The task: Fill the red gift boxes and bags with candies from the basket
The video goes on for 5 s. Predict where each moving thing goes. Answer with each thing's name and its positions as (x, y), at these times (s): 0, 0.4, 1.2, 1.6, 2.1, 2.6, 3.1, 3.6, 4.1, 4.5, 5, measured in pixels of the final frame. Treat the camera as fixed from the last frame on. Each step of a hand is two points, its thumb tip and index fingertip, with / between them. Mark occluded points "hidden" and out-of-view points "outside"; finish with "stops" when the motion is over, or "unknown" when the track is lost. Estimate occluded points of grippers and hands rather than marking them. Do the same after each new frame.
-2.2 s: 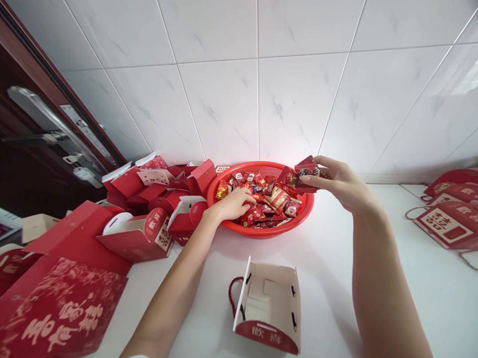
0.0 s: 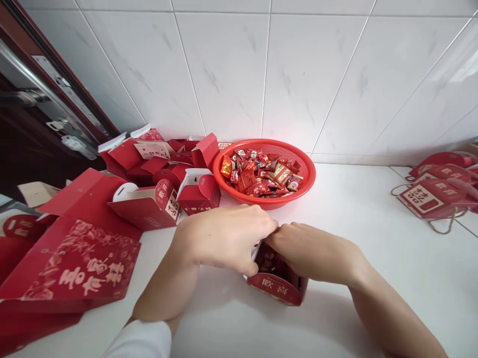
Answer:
red gift box with rope handles and cream label: (278, 273) (287, 296) (289, 282) (291, 272) (283, 265) (290, 257) (286, 258) (278, 259) (282, 253) (299, 248) (302, 249)
handful of dark red wrapped candies: (273, 261) (278, 288) (272, 271) (272, 262) hidden hidden hidden hidden hidden hidden hidden
right hand: (291, 254)/(285, 266) (301, 289)/(309, 301) (302, 290)/(293, 299) (316, 268)/(279, 250) (299, 246)/(285, 234) (286, 259)/(289, 222) (283, 256)/(279, 226) (292, 241)/(280, 229) (304, 250)/(289, 235) (325, 228)/(320, 216) (307, 241)/(296, 229)

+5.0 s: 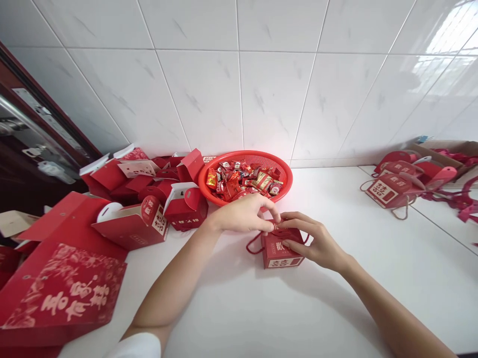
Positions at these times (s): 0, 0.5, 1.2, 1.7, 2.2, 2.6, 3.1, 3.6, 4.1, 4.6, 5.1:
red gift box with rope handles and cream label: (282, 247) (290, 242) (298, 222) (370, 194) (374, 196) (371, 194) stops
red gift box with rope handles and white flaps: (186, 207) (186, 207) (186, 207) (186, 207) (186, 207) (186, 207) (186, 207) (186, 207) (186, 207) (185, 209) (188, 236)
left hand: (272, 232)/(279, 227) (284, 215)/(310, 212) (287, 214)/(305, 198) (286, 224)/(299, 208) (284, 226)/(296, 209) (285, 230)/(295, 214) (283, 232)/(294, 219) (210, 186)/(218, 182) (174, 203)/(177, 207) (178, 203)/(182, 204) (169, 213)/(179, 218)
right hand: (285, 239)/(275, 229) (291, 213)/(287, 200) (311, 195)/(301, 181) (375, 172)/(365, 167) (380, 182)/(386, 176) (352, 209)/(354, 205) (339, 208)/(339, 206) (286, 242)/(283, 247) (286, 243)/(283, 248) (286, 242)/(283, 247) (286, 240)/(280, 243)

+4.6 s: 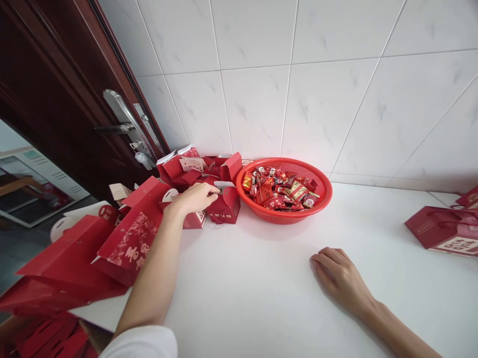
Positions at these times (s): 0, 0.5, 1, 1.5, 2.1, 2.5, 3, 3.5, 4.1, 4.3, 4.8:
red gift box with rope handles and white flaps: (224, 203) (226, 227) (284, 249) (287, 270) (294, 274) (304, 273) (295, 281) (294, 267) (291, 256) (287, 254) (280, 256)
left hand: (219, 197)/(221, 198) (213, 204)/(219, 209) (264, 226)/(277, 236) (283, 258)/(272, 244) (275, 287)/(276, 253) (283, 266)/(293, 273) (301, 328)/(297, 257) (305, 299)/(289, 241) (297, 281)/(287, 228) (293, 281)/(286, 227) (273, 223)/(271, 209)
right hand: (316, 260)/(312, 264) (317, 258)/(310, 258) (291, 236)/(286, 235) (312, 255)/(297, 234) (312, 262)/(295, 243) (314, 272)/(291, 248) (318, 286)/(291, 230) (312, 249)/(301, 229) (314, 244)/(309, 250) (311, 243)/(308, 249) (306, 230)/(314, 261)

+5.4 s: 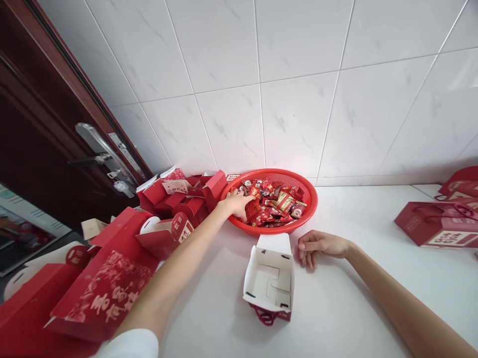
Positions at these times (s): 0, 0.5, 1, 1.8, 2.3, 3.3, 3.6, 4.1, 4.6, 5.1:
handful of red and silver wrapped candies: hidden hidden hidden (265, 180) (286, 177) (279, 186) (278, 187) (278, 186) (281, 184) (283, 182)
left hand: (246, 225)/(256, 201) (254, 192)/(258, 195) (243, 201)/(249, 190) (261, 185)/(254, 176) (247, 207)/(252, 201) (252, 182)/(252, 179) (264, 198)/(271, 196) (242, 213)/(254, 204) (255, 201)/(256, 201) (265, 197)/(263, 196)
right hand: (298, 247)/(303, 259) (297, 243)/(296, 251) (298, 244)/(294, 249) (289, 198)/(286, 194) (281, 178)/(283, 180) (273, 188)/(275, 186) (270, 186)/(274, 185) (271, 188)/(275, 184) (275, 184)/(279, 181) (275, 182)/(279, 180)

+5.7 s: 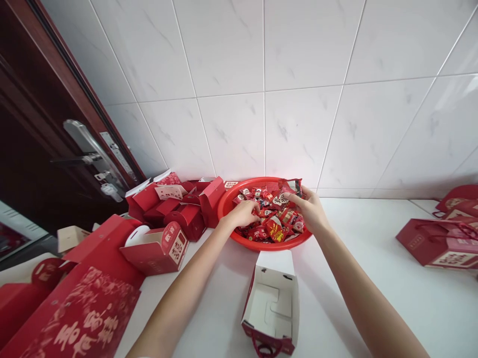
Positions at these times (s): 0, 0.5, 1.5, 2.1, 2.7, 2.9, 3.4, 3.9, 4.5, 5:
handful of red and silver wrapped candies: (290, 191) (289, 191) (286, 193) (286, 195) (287, 190) (286, 194) (290, 194) (302, 186) (305, 184) (295, 196)
orange-red candy packet: hidden hidden (263, 201) (269, 203) (269, 199) (270, 209) (274, 210) (281, 202) (286, 199) (282, 217)
left hand: (258, 218)/(258, 215) (257, 221)/(259, 219) (272, 207)/(260, 202) (274, 208)/(273, 207) (269, 201)/(271, 201) (275, 212)/(276, 212) (271, 201)/(271, 216) (254, 198)/(262, 186) (264, 201)/(250, 180) (264, 199)/(260, 189)
right hand: (283, 192)/(285, 190) (280, 196)/(282, 191) (276, 201)/(274, 195) (274, 206)/(276, 199) (278, 201)/(277, 192) (275, 209)/(276, 196) (275, 205)/(280, 197) (288, 195)/(291, 186) (294, 193)/(296, 185) (286, 207)/(282, 199)

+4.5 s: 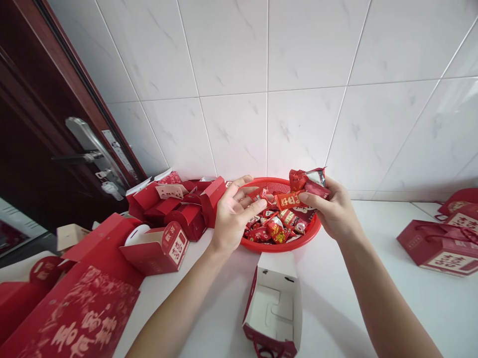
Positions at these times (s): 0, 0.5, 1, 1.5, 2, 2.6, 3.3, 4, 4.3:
handful of red and silver wrapped candies: (309, 185) (299, 197) (302, 203) (309, 211) (309, 214) (293, 195) (303, 199) (304, 205) (294, 209)
orange-red candy packet: (290, 200) (285, 218) (295, 228) (301, 248) (298, 248) (267, 298) (272, 297) (282, 301) (273, 298)
left hand: (268, 201)/(253, 179) (268, 199)/(263, 189) (275, 208)/(275, 200) (276, 214)/(277, 201) (282, 217)/(279, 205) (285, 212)/(276, 209) (263, 289)/(272, 301) (269, 297)/(265, 317) (290, 245)/(285, 247)
right hand: (298, 193)/(300, 186) (290, 207)/(285, 200) (300, 218)/(287, 209) (310, 237)/(294, 220) (303, 235)/(297, 221) (273, 200)/(283, 202) (286, 212)/(297, 206) (285, 220)/(296, 212) (274, 227)/(285, 218)

